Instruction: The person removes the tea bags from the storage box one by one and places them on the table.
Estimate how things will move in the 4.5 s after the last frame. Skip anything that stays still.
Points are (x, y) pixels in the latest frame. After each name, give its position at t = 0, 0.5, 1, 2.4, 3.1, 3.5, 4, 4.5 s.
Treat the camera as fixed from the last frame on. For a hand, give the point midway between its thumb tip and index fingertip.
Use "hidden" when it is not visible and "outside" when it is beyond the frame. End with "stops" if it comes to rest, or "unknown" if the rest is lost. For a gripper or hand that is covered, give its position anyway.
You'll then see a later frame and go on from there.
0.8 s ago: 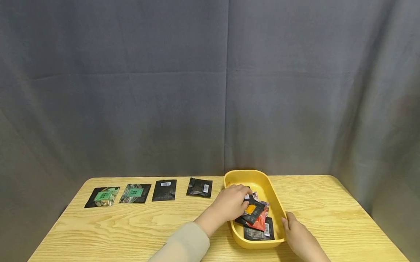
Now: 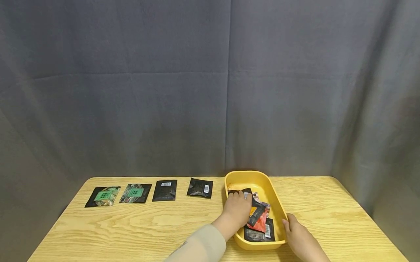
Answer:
black tea bag with green label: (242, 193) (248, 194) hidden (212, 183) (200, 201) (198, 211) (200, 215) (201, 218)
left hand: (247, 199) (250, 196) (251, 197) (208, 173) (193, 186) (189, 195) (192, 198) (199, 196)

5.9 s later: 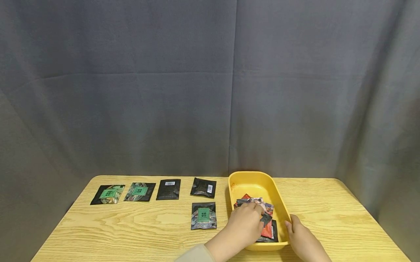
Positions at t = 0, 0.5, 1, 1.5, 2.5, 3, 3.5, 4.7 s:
black tea bag with orange label: (261, 216) (262, 216) (262, 215) (256, 208) (241, 191) (214, 187) (195, 193) (176, 212)
left hand: (260, 213) (261, 214) (260, 213) (258, 207) (242, 188) (218, 185) (198, 192) (180, 210)

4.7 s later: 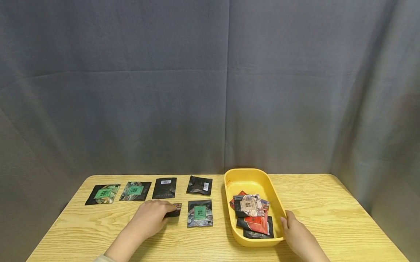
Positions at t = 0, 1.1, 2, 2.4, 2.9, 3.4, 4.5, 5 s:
left hand: (176, 209) (187, 206) (218, 205) (230, 204) (249, 206) (256, 207) (252, 207) (251, 207)

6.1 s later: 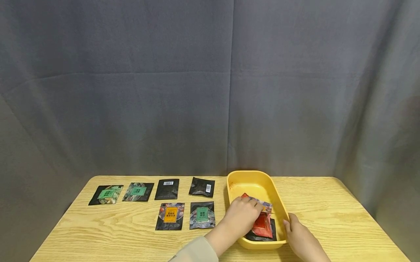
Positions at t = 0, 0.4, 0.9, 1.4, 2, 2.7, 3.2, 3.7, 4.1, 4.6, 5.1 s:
black tea bag with pink label: (261, 208) (260, 209) (248, 208) (231, 210) (201, 212) (167, 208) (147, 207) (141, 212) (140, 213) (138, 216) (137, 216)
left hand: (256, 205) (255, 205) (242, 202) (227, 205) (202, 207) (169, 205) (151, 203) (144, 208) (146, 212) (147, 214) (165, 203)

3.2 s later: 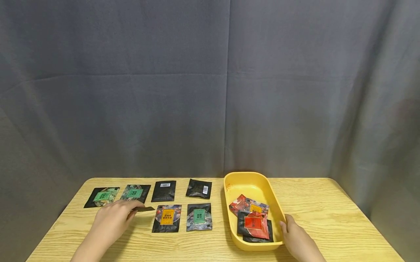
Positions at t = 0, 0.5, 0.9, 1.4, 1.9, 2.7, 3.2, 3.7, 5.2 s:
black tea bag with pink label: (143, 209) (137, 214) (136, 216) (135, 219) stops
left hand: (148, 205) (141, 210) (142, 214) (143, 216) (162, 205) (196, 208) (225, 207) (246, 213) (256, 226)

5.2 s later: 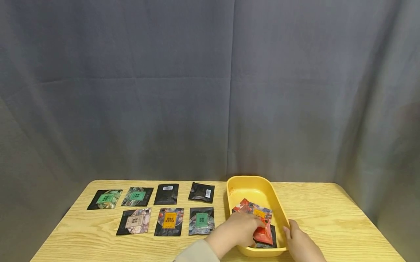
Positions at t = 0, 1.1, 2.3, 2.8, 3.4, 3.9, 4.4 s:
black and red tea bag: (261, 232) (262, 219) (211, 203) (180, 198) (149, 201) (123, 203) (107, 214)
left hand: (259, 231) (259, 215) (217, 200) (184, 197) (154, 198) (131, 202) (116, 209)

